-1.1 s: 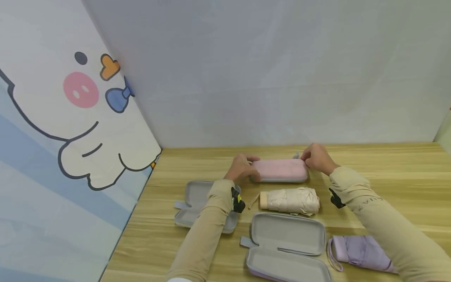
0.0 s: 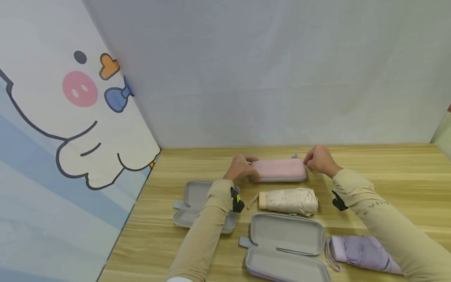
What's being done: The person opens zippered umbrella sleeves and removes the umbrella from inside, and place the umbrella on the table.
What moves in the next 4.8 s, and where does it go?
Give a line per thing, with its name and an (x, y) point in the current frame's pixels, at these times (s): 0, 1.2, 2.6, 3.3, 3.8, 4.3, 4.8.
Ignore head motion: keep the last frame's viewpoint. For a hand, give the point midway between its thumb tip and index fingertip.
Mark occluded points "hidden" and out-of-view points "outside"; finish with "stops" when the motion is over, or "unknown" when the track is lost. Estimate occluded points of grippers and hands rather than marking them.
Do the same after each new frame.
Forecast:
right hand: (300, 163) (303, 167) (304, 171) (303, 173) (302, 174) (302, 177) (301, 178)

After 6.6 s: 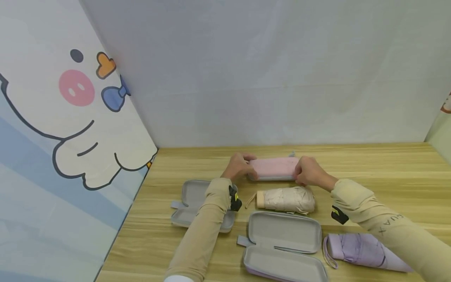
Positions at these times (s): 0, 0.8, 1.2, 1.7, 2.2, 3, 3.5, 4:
right hand: (292, 177) (287, 176) (284, 175) (282, 175) (281, 175) (279, 174) stops

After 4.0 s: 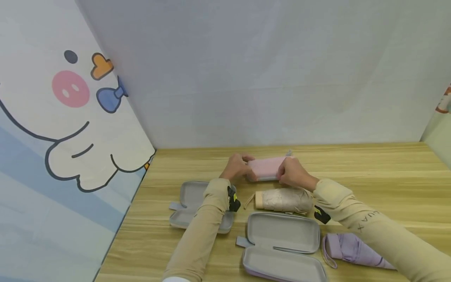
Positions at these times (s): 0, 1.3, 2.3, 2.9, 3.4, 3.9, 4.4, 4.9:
right hand: (275, 177) (271, 180) (267, 178) (264, 178) (263, 178) (261, 178) stops

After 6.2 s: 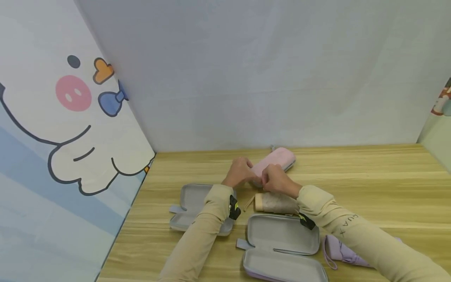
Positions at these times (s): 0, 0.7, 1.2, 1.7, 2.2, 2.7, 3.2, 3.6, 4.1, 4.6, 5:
left hand: (252, 173) (256, 172) (256, 171) (256, 171) (257, 172) (257, 171) (262, 168) (262, 171) stops
right hand: (261, 184) (264, 183) (264, 185) (264, 185) (265, 187) (265, 187) (265, 187) (267, 187) (269, 187) (271, 187) (274, 187)

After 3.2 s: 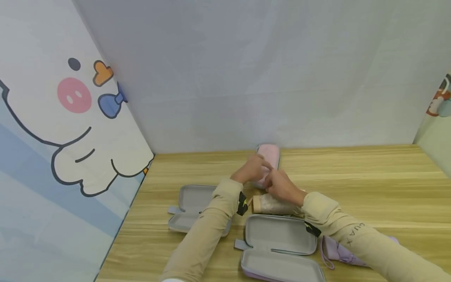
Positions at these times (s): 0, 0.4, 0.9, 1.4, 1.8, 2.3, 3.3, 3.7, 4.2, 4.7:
right hand: (263, 186) (266, 186) (268, 186) (269, 186) (272, 186) (271, 186) (275, 184) (276, 183) stops

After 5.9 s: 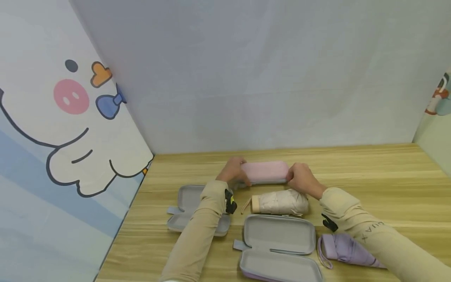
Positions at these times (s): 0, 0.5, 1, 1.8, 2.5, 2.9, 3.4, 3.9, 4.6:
right hand: (284, 178) (282, 180) (279, 182) (275, 182) (273, 183) (270, 183) (268, 181) (265, 181) (256, 180)

